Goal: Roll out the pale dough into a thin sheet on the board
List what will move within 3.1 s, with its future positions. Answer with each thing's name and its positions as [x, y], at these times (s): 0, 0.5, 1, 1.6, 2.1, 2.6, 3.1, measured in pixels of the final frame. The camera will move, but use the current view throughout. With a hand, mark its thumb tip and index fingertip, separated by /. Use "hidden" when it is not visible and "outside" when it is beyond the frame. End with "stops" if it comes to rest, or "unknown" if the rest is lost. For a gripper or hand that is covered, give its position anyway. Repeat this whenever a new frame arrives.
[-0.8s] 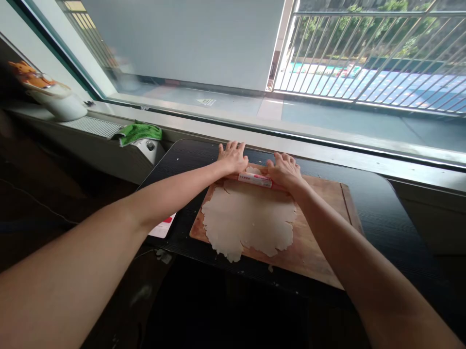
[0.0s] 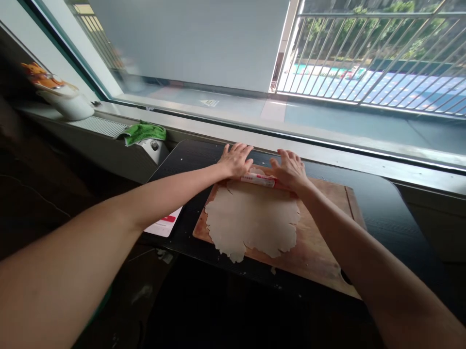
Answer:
wooden rolling pin with red label: [261, 178] [262, 186] [262, 185] [263, 172] [264, 170] [250, 203] [277, 197]
left hand: [250, 163]/[252, 151] [248, 185]/[256, 175] [252, 174]/[256, 164] [254, 159]/[252, 152] [251, 153]/[248, 146] [228, 196]/[235, 190] [216, 192]/[211, 196]
right hand: [274, 160]/[277, 153] [269, 188]/[263, 179] [268, 177]/[267, 172] [272, 163]/[271, 160] [274, 161]/[277, 155] [269, 213]/[267, 199] [313, 218]/[306, 208]

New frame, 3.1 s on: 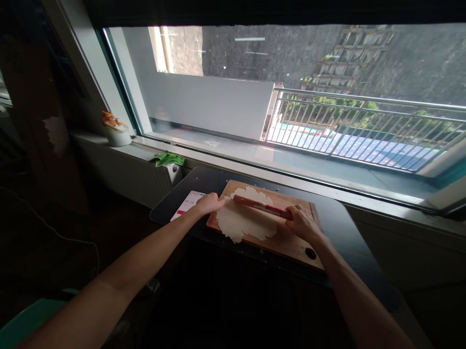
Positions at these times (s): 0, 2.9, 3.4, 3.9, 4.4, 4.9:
wooden rolling pin with red label: [264, 207] [289, 208] [290, 209] [287, 214] [265, 212] [263, 217]
pale dough sheet: [246, 215] [259, 216] [260, 216] [248, 211] stops
left hand: [223, 199]/[218, 204] [247, 196]/[234, 194] [247, 201]/[240, 200] [229, 201]/[233, 189] [258, 210]/[259, 200] [257, 212]/[261, 202]
right hand: [287, 219]/[283, 214] [306, 227]/[305, 224] [305, 227]/[306, 223] [309, 231]/[305, 227] [274, 207]/[273, 201] [268, 212]/[267, 206]

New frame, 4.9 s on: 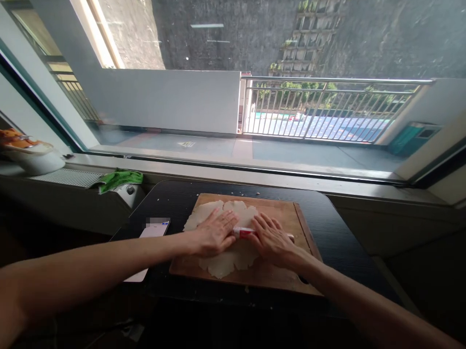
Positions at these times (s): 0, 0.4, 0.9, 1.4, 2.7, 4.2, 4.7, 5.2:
wooden rolling pin with red label: [245, 234] [242, 221] [243, 225] [244, 223] [241, 220] [218, 214] stops
left hand: [236, 230]/[240, 214] [237, 210]/[237, 201] [234, 208]/[238, 198] [231, 210]/[233, 200] [229, 203]/[230, 192] [217, 199]/[216, 192] stops
right hand: [248, 226]/[247, 217] [247, 214]/[249, 206] [249, 208]/[250, 200] [255, 208]/[255, 203] [254, 205]/[254, 200] [235, 202]/[233, 195] [231, 199]/[232, 192] [233, 199]/[233, 193]

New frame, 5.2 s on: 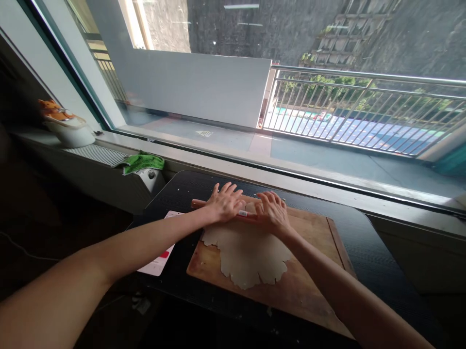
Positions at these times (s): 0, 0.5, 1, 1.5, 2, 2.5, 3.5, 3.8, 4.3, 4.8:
wooden rolling pin with red label: [238, 212] [240, 210] [242, 201] [243, 200] [243, 198] [242, 200] [237, 216] [231, 220] [231, 224] [233, 228]
left hand: [240, 203]/[240, 193] [242, 202]/[242, 201] [243, 192]/[242, 191] [246, 191]/[244, 190] [245, 189]/[242, 186] [245, 191]/[243, 189] [233, 214]/[236, 205] [232, 212]/[236, 206] [237, 223]/[240, 214] [243, 218]/[246, 204]
right hand: [258, 203]/[257, 196] [267, 206]/[265, 199] [266, 195]/[263, 191] [266, 194]/[263, 190] [266, 194]/[263, 190] [265, 197]/[261, 191] [258, 228]/[257, 213] [254, 228]/[256, 212] [256, 231]/[254, 229] [252, 221]/[252, 210]

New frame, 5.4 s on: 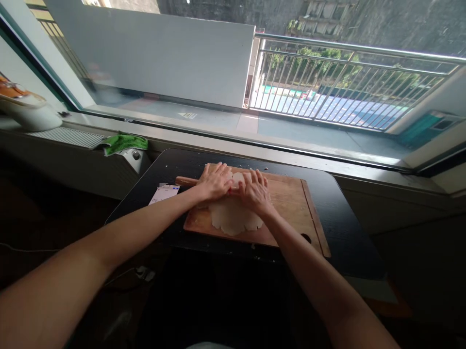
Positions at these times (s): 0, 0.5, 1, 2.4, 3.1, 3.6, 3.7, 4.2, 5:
wooden rolling pin with red label: [222, 188] [216, 196] [226, 196] [285, 186] [282, 205] [279, 203] [277, 210] stops
pale dough sheet: [234, 205] [234, 205] [234, 205] [249, 212] [241, 208] stops
left hand: [231, 180]/[229, 168] [207, 181]/[211, 173] [207, 175]/[208, 177] [244, 183]/[243, 182] [258, 180]/[256, 176] [263, 188]/[261, 179] [262, 194]/[264, 186] [265, 197]/[268, 189] [265, 196]/[267, 186]
right hand: [241, 182]/[243, 175] [235, 203]/[235, 197] [249, 203]/[250, 200] [309, 210]/[307, 205] [296, 190]/[294, 184] [286, 188]/[288, 184] [284, 193]/[285, 189] stops

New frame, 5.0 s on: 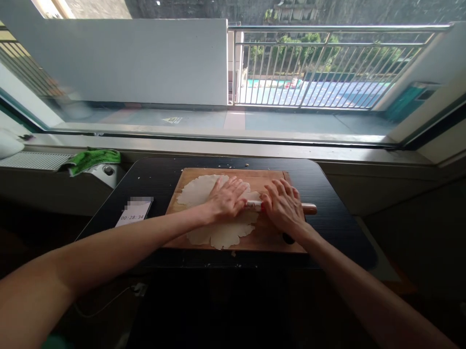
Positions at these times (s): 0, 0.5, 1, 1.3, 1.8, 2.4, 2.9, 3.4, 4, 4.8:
wooden rolling pin with red label: [261, 206] [261, 205] [264, 194] [264, 198] [266, 196] [266, 198] [267, 194] [266, 184] [266, 183] [265, 186]
left hand: [244, 194]/[247, 183] [243, 191]/[248, 181] [245, 179]/[251, 169] [246, 185]/[250, 174] [252, 181]/[251, 170] [252, 182]/[251, 172] [253, 177]/[252, 165] [250, 163]/[246, 162] [252, 163]/[252, 156] [249, 169]/[248, 161]
right hand: [264, 189]/[264, 181] [263, 189]/[262, 180] [270, 173]/[269, 167] [282, 183]/[281, 176] [280, 178]/[279, 172] [278, 183]/[277, 177] [278, 177]/[278, 171] [285, 176]/[282, 176] [283, 173]/[281, 167] [283, 180]/[282, 172]

